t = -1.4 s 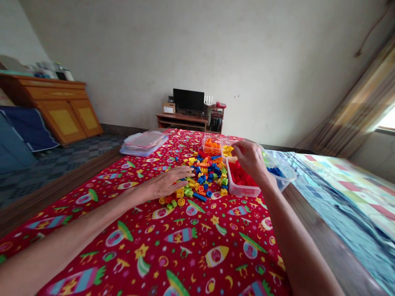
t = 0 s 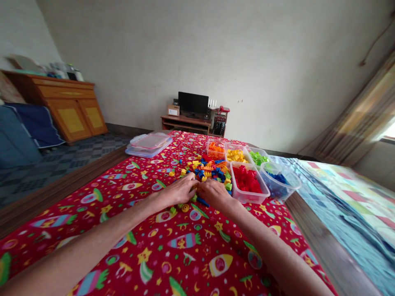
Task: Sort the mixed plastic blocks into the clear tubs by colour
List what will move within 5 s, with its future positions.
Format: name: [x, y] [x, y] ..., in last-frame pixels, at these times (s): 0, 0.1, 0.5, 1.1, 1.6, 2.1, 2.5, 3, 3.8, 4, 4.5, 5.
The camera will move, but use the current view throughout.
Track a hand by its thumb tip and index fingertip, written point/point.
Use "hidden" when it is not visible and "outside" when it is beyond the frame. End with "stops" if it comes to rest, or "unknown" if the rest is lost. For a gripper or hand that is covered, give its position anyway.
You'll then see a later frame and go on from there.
handful of yellow blocks: hidden [203, 180] [205, 178] [201, 179] [197, 187] [203, 188] [233, 162] hidden hidden hidden hidden hidden
handful of yellow blocks: hidden hidden hidden hidden hidden hidden hidden hidden hidden hidden [178, 182] [166, 186]
left hand: [195, 189]/[198, 189] [196, 189]/[197, 188] [199, 183]/[196, 183] [202, 181]/[201, 179] [191, 166]/[196, 158] [177, 167]/[181, 167] [179, 172]/[184, 171] [180, 171]/[184, 173] [178, 169]/[180, 171] [180, 187]/[182, 187] [179, 188]/[177, 188] [162, 195]/[169, 190]
right hand: [202, 191]/[199, 191] [203, 190]/[201, 190] [207, 183]/[205, 183] [204, 169]/[195, 176] [193, 174]/[193, 180] [197, 178]/[200, 180] [230, 153]/[231, 155] [243, 137]/[241, 143] [201, 171]/[199, 174] [201, 175]/[198, 178] [185, 211]/[186, 206] [184, 208]/[190, 204]

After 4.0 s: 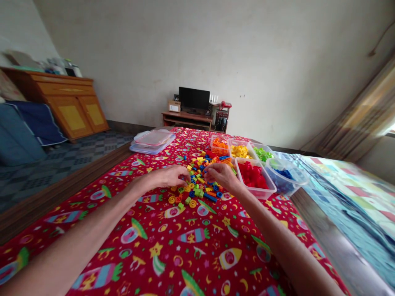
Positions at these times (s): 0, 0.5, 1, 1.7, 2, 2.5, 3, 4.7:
handful of yellow blocks: hidden [184, 179] [172, 182] [177, 173] [176, 172] [178, 173] [180, 165] hidden
small yellow block: hidden hidden [206, 221] [194, 226] [196, 216] [199, 201] [201, 188] hidden
left hand: [186, 183]/[187, 184] [185, 184]/[183, 185] [169, 191]/[175, 187] [173, 185]/[172, 183] [175, 180]/[172, 178] [178, 175]/[184, 170] [184, 168]/[185, 167] [176, 171]/[181, 172]
right hand: [208, 171]/[204, 174] [192, 207]/[193, 202] [192, 204]/[197, 200] [192, 233]/[190, 227] [195, 204]/[195, 208] [197, 197]/[195, 202] [199, 173]/[197, 183] [254, 127]/[250, 135]

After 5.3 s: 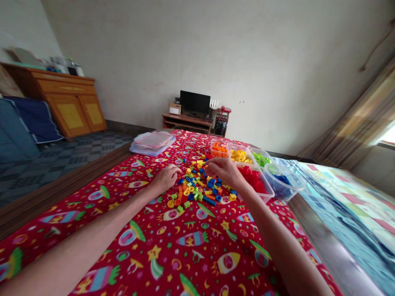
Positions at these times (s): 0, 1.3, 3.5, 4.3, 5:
left hand: [176, 173]/[182, 174] [188, 180]/[188, 178] [182, 177]/[189, 175] [180, 171]/[182, 170] [187, 177]/[188, 178]
right hand: [209, 164]/[205, 169] [211, 193]/[207, 194] [226, 132]/[221, 138] [196, 187]/[193, 188] [212, 173]/[211, 177]

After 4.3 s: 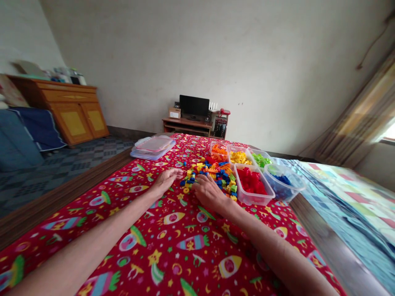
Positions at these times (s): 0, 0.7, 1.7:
left hand: [180, 174]/[182, 173] [186, 180]/[188, 181] [192, 177]/[193, 175]
right hand: [196, 190]/[193, 191] [211, 176]/[210, 179] [208, 187]/[207, 190]

